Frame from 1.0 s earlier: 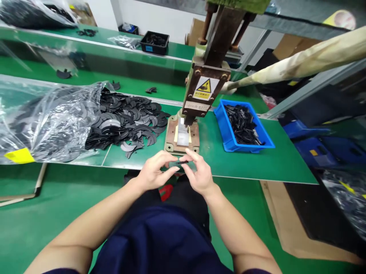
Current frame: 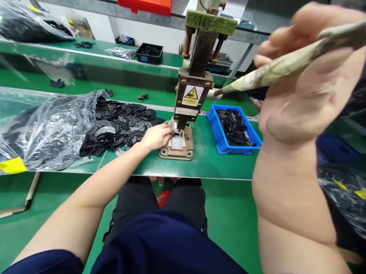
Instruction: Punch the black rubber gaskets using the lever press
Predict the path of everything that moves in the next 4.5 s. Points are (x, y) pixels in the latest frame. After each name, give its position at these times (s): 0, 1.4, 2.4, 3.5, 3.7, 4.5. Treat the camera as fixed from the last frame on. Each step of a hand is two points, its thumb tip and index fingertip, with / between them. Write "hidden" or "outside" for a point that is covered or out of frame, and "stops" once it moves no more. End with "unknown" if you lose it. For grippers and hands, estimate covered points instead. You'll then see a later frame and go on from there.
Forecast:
black crescent gasket: hidden (162, 118) (173, 135) (177, 134) stops
left hand: (171, 134)/(174, 133) (162, 124)/(162, 118) (178, 131)/(170, 131) (152, 130)/(151, 125) (159, 134)/(158, 126) (167, 127)/(162, 129)

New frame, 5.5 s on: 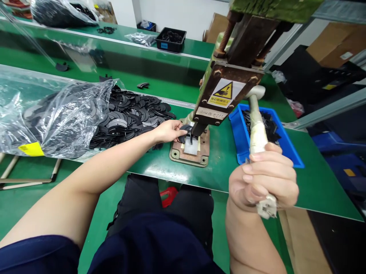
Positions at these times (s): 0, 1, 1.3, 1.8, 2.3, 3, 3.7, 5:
tape-wrapped press lever: (259, 139) outside outside stops
thin black plastic strip: hidden hidden (186, 158) (191, 175) (194, 176) (189, 174) (173, 90) hidden
black crescent gasket: (191, 138) (189, 136) (183, 158) (184, 181) (185, 181) (184, 182) (173, 85) (163, 93)
black crescent gasket: (185, 133) (175, 137) (154, 166) (158, 195) (167, 192) (173, 197) (173, 84) (163, 93)
left hand: (189, 134)/(181, 133) (188, 135)/(180, 137) (183, 155)/(171, 155) (191, 173)/(175, 171) (191, 172)/(179, 170) (186, 170)/(176, 166) (174, 91)/(172, 89) (170, 157)/(169, 165)

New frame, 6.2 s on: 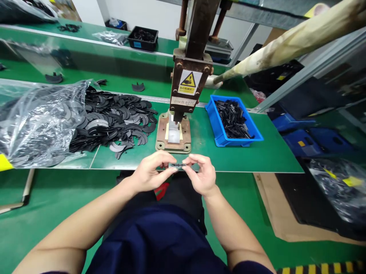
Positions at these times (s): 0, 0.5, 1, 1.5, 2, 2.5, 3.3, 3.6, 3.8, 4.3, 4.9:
tape-wrapped press lever: (283, 47) (283, 47) (283, 47) (253, 92) (219, 114) (220, 114) stops
thin black plastic strip: (178, 165) (178, 165) (172, 126) (175, 126) (174, 125) hidden hidden hidden hidden hidden hidden
black crescent gasket: hidden hidden hidden hidden hidden hidden (158, 99) (165, 116) (168, 124) (171, 126) (172, 125)
left hand: (174, 170)/(176, 164) (174, 170)/(174, 162) (165, 127)/(168, 126) (169, 128)/(174, 128) (167, 125)/(171, 125) (152, 114)/(154, 108) (158, 102)/(157, 101) (166, 118)/(159, 119) (172, 125)/(164, 121) (177, 126)/(169, 121) (178, 119)/(171, 120)
right hand: (184, 167)/(190, 155) (183, 166)/(188, 155) (273, 113)/(285, 77) (269, 98)/(257, 96) (214, 148)/(214, 153) (215, 148)/(213, 153) (214, 149)/(212, 152) stops

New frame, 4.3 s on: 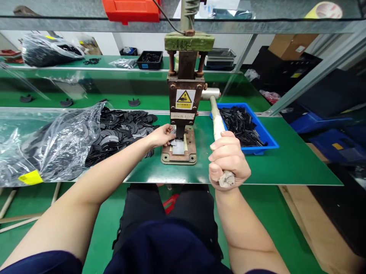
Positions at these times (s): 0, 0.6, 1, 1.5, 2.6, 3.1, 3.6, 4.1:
tape-wrapped press lever: (219, 128) (218, 125) (215, 126) (214, 125) (213, 126) stops
black crescent gasket: hidden hidden hidden (159, 130) (169, 135) stops
left hand: (180, 137)/(173, 133) (180, 131)/(174, 132) (152, 130)/(153, 126) (158, 135)/(161, 128) (175, 134)/(168, 136) (174, 135)/(168, 135) (174, 136)/(169, 136) (176, 137)/(171, 136)
right hand: (210, 163)/(212, 167) (209, 163)/(213, 167) (210, 161)/(213, 166) (210, 161)/(214, 165) (210, 161)/(214, 165) (211, 161)/(216, 165) (212, 160)/(217, 166) (211, 160)/(222, 166)

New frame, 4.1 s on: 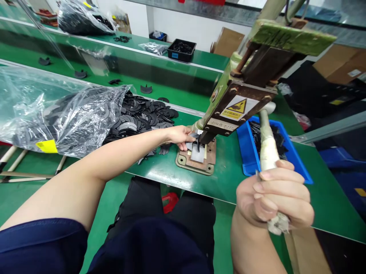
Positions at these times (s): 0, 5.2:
black crescent gasket: (198, 144) (187, 183)
black crescent gasket: (192, 139) (184, 185)
left hand: (198, 141)/(193, 139) (197, 183)/(182, 174)
right hand: (267, 198)/(266, 201) (191, 184)/(190, 179)

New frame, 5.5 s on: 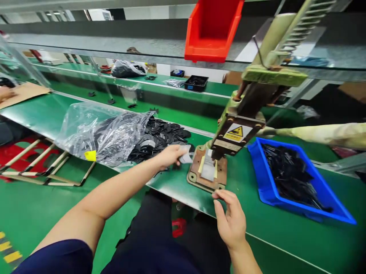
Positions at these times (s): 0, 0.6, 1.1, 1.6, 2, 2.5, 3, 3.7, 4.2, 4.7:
tape-wrapped press lever: (326, 134) (326, 134) (326, 134) (326, 134) (326, 134) (326, 134) (326, 134) (326, 134) (363, 141) (272, 173)
black crescent gasket: (186, 156) (190, 120) (187, 123) stops
black crescent gasket: (185, 156) (190, 120) (187, 123) stops
thin black plastic strip: hidden hidden hidden hidden hidden (283, 186) (235, 195) (205, 208) (207, 163) (209, 162)
left hand: (191, 150)/(187, 156) (189, 117)/(187, 118) (183, 181)/(182, 180) (185, 189)/(182, 190) (186, 190)/(182, 190) (185, 190)/(182, 190) (189, 193)/(190, 190) (196, 208)/(200, 206) (202, 162)/(206, 162) (205, 163)/(208, 164)
right hand: (215, 203)/(216, 192) (294, 222)/(293, 218) (270, 183)/(277, 185) (279, 181)/(285, 180) (286, 183)/(293, 183) (279, 183)/(285, 182) (237, 200)/(235, 186) (204, 211)/(212, 193) unknown

